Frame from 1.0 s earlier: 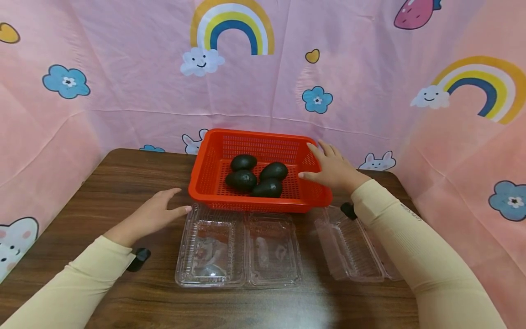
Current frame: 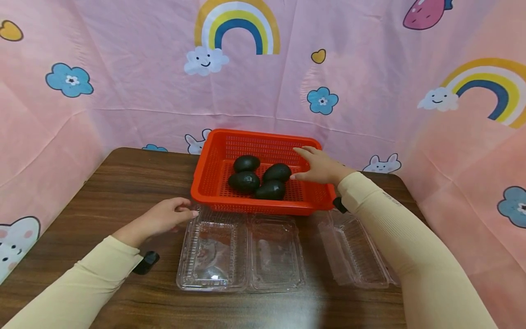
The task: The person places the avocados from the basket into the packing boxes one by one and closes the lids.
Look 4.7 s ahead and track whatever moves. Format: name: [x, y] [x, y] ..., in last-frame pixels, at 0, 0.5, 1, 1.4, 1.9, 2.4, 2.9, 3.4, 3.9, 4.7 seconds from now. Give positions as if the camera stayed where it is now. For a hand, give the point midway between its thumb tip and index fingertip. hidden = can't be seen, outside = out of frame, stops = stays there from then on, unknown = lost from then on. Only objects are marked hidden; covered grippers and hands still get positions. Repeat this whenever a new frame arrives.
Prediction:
left hand: [186, 209] [189, 212] [190, 214] [190, 215] [192, 216] stops
right hand: [284, 163] [276, 168] [269, 174] [265, 180] [261, 186] [260, 190] [259, 192] [263, 193] [262, 195] [264, 187]

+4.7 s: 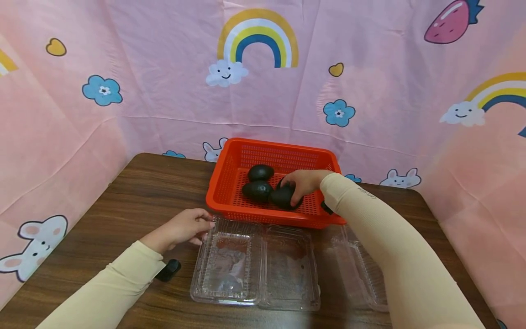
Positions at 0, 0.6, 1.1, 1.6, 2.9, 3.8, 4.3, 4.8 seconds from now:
dark green avocado: [285, 196] [291, 185] [297, 177] [299, 179] [282, 194] [260, 208] [247, 226] [237, 240]
right hand: [278, 196] [285, 184] [290, 179] [292, 182] [274, 195] [254, 209] [242, 227] [232, 240]

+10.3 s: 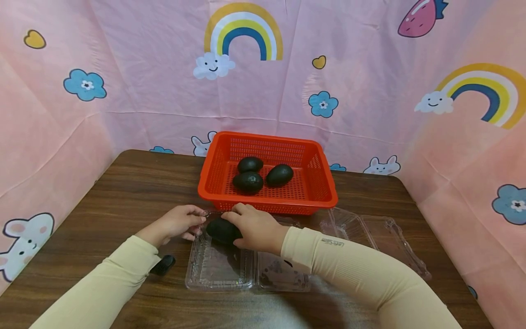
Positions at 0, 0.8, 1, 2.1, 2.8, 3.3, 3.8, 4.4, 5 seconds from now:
right hand: [220, 230] [222, 218] [225, 209] [242, 174] [257, 159] [260, 156] [263, 154] [264, 153] [267, 159]

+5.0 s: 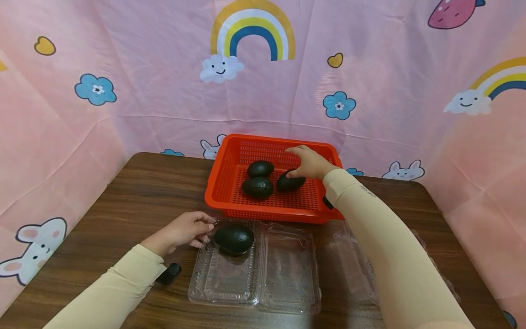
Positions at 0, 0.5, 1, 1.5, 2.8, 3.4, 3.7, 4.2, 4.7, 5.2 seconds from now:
dark green avocado: [291, 181] [291, 181] [289, 180] [289, 181] [288, 183] [292, 183] [292, 181] [293, 179] [296, 172] [295, 170]
right hand: [278, 163] [280, 169] [280, 174] [281, 177] [280, 182] [284, 181] [284, 179] [285, 177] [288, 171] [286, 168]

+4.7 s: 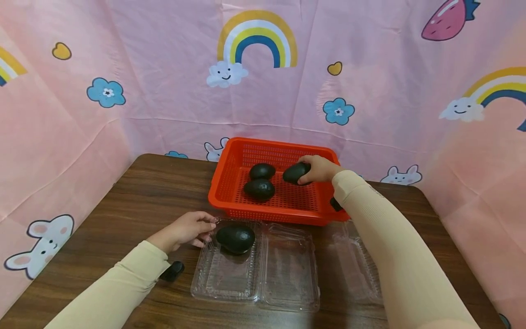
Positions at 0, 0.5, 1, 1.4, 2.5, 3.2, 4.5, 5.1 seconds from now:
dark green avocado: [297, 174] [296, 171] [296, 168] [294, 170] [280, 189] [266, 205] [241, 250] [235, 259]
right hand: [289, 173] [288, 170] [287, 169] [286, 171] [271, 189] [258, 205] [233, 248] [227, 256]

